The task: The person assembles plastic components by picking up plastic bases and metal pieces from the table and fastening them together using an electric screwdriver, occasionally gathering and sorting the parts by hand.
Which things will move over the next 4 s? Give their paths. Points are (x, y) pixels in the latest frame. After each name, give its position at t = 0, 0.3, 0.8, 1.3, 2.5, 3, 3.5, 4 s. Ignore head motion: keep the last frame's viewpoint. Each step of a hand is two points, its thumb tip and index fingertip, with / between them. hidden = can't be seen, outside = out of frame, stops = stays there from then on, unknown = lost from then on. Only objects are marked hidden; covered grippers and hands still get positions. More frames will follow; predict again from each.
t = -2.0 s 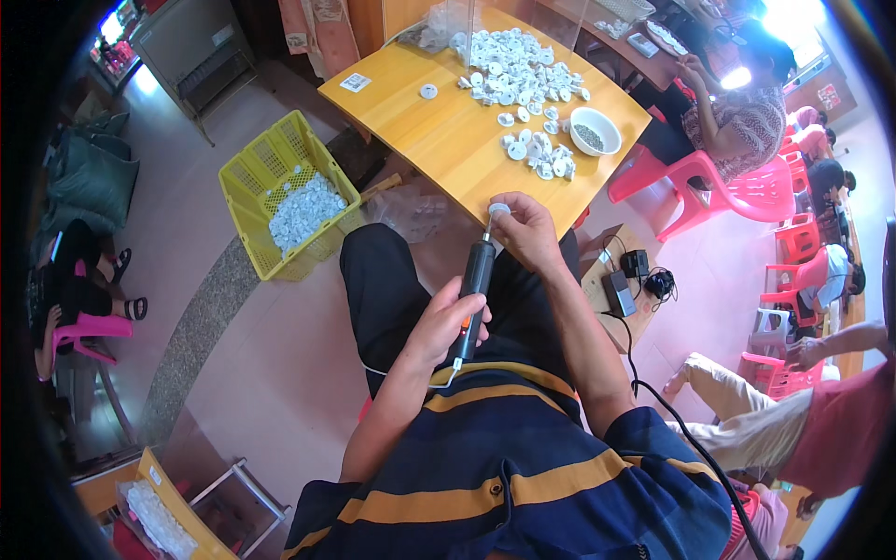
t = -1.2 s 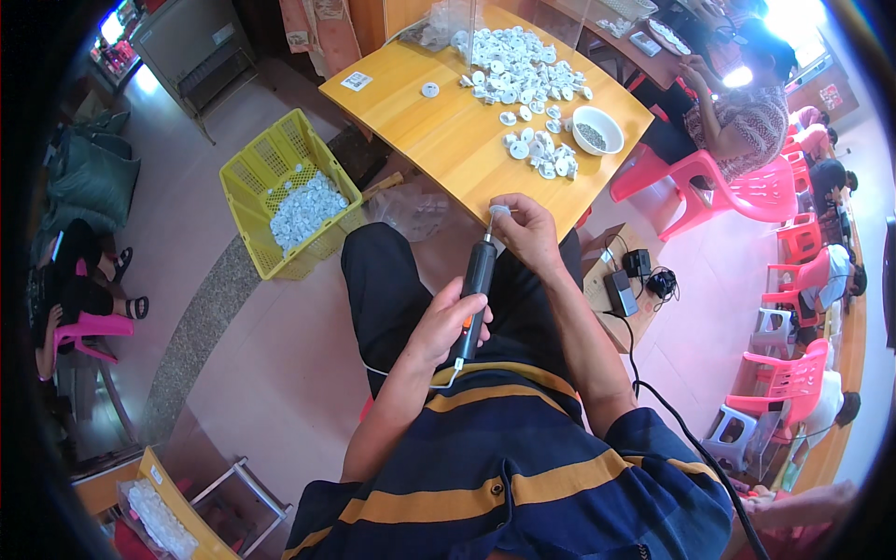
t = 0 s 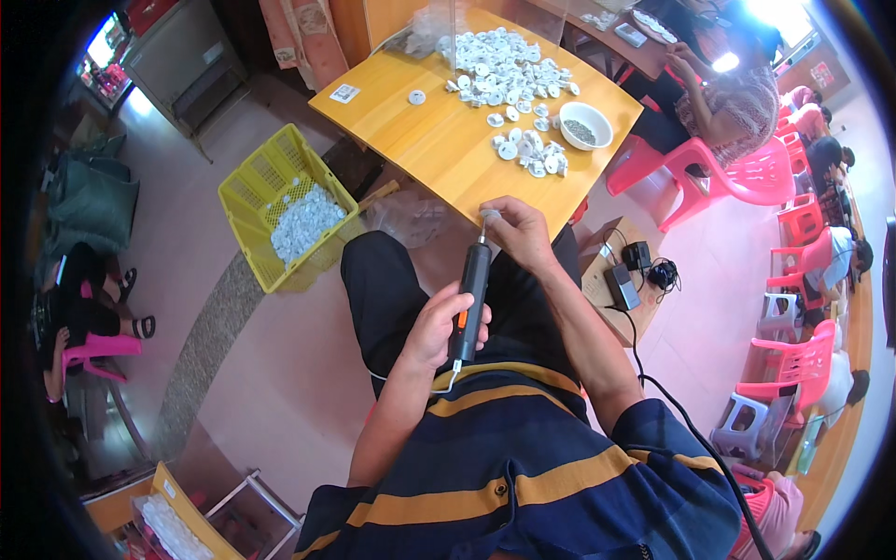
black electric screwdriver: (470, 298) (469, 297) (467, 294) (467, 296) (423, 281) (430, 284) (437, 286) (437, 288)
small round white plastic part: (490, 216) (490, 215) (488, 213) (486, 216) hidden (411, 100) stops
left hand: (468, 294)/(479, 291) (467, 293)/(480, 288) (464, 291)/(480, 284) (463, 293)/(481, 284) (413, 278)/(438, 263) (422, 284)/(443, 268) (432, 284)/(454, 272) (430, 284)/(451, 272)
right hand: (487, 216)/(483, 209) (486, 215)/(482, 209) (485, 213)/(481, 207) (484, 216)/(480, 210) (433, 140)/(429, 132) (516, 280)/(456, 253) (589, 311)/(566, 289) (572, 115)/(570, 111)

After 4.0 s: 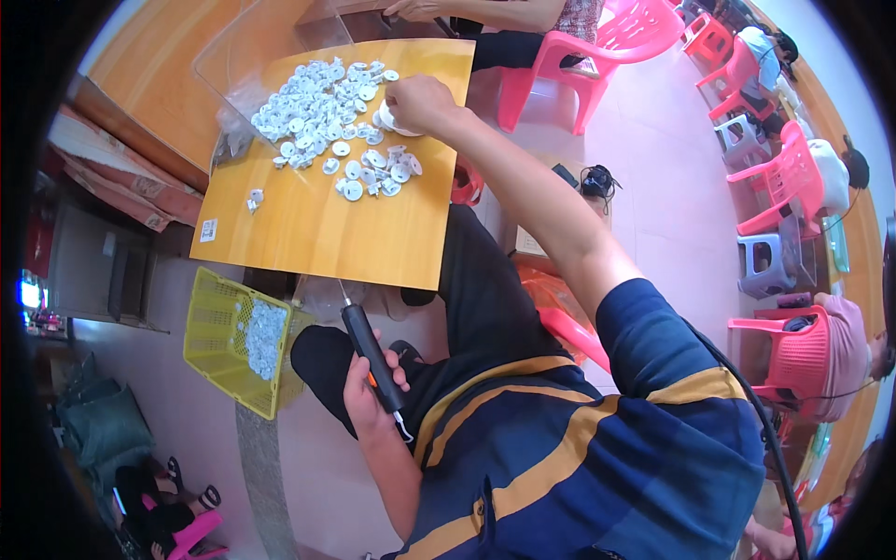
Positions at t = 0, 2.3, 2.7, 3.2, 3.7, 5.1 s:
black electric screwdriver: (371, 356) (387, 350) (395, 352) (405, 354) stops
tiny metal screw: hidden hidden (368, 260) (387, 264) (393, 262) (400, 266)
left hand: (361, 357)/(375, 333) (385, 355)/(391, 332) (400, 356)/(399, 331) (412, 357)/(408, 329) (408, 365)/(417, 339) (420, 361)/(415, 331)
right hand: (394, 108)/(391, 104) (368, 237)/(369, 235) (371, 251)/(368, 253) (384, 255)/(378, 248) (394, 257)/(388, 252) (403, 263)/(395, 262)

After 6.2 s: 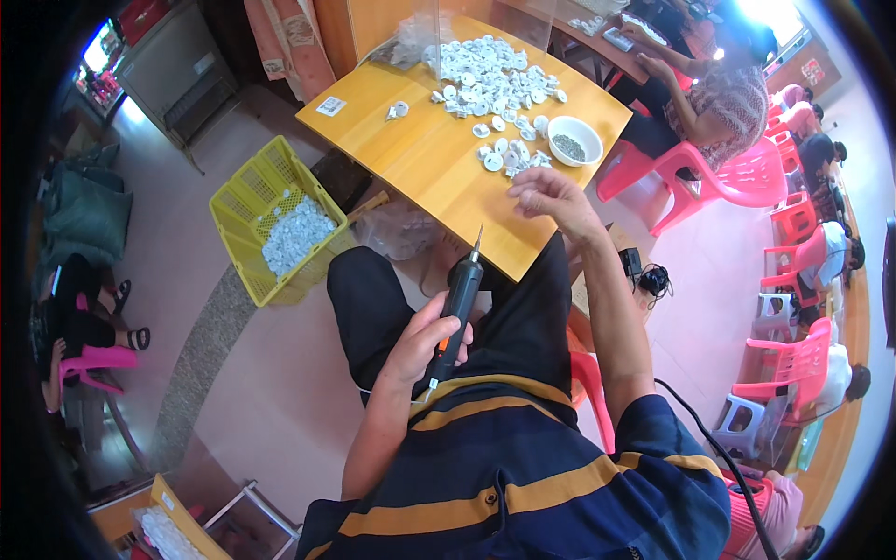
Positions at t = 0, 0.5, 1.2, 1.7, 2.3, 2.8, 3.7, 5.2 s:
small round white plastic part: hidden hidden (558, 186) (507, 215) (487, 230) (484, 232) stops
right hand: (523, 197)/(516, 183) (551, 183)/(551, 171) (551, 183)/(560, 179) (508, 210)/(508, 205) (490, 227)/(485, 218) (488, 230)/(483, 223) (487, 231)/(483, 224) (484, 237)/(479, 231)

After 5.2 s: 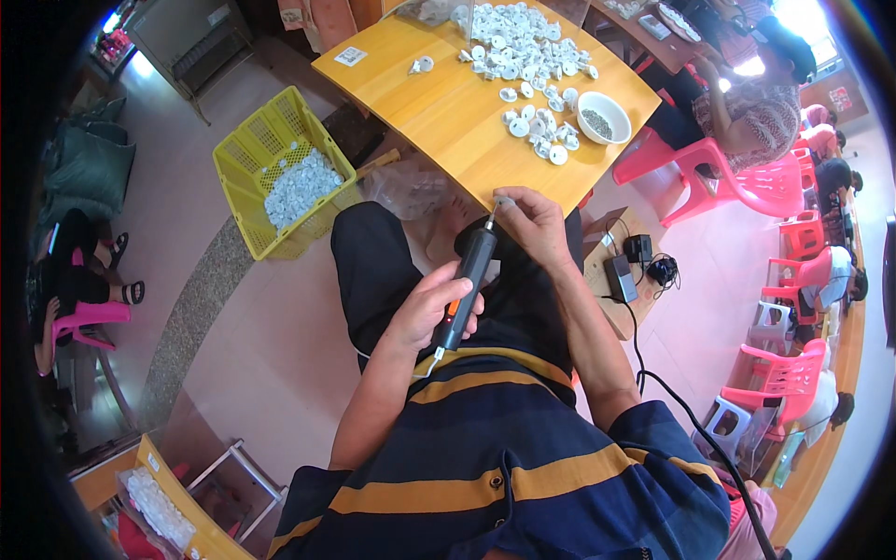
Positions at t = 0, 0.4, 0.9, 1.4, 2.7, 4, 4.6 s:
black electric screwdriver: (468, 286) (468, 286) (468, 286) (467, 281) (442, 266) stops
small round white plastic part: (504, 204) (505, 204) (504, 204) (501, 194) (438, 48) stops
left hand: (467, 281)/(480, 275) (467, 281)/(480, 276) (468, 281)/(480, 276) (460, 273)/(487, 265) (435, 259)/(456, 250) stops
right hand: (502, 203)/(497, 197) (502, 204)/(496, 197) (502, 206)/(496, 197) (500, 197)/(494, 188) (598, 121)/(599, 116) (594, 109)/(602, 110) (595, 114)/(600, 115)

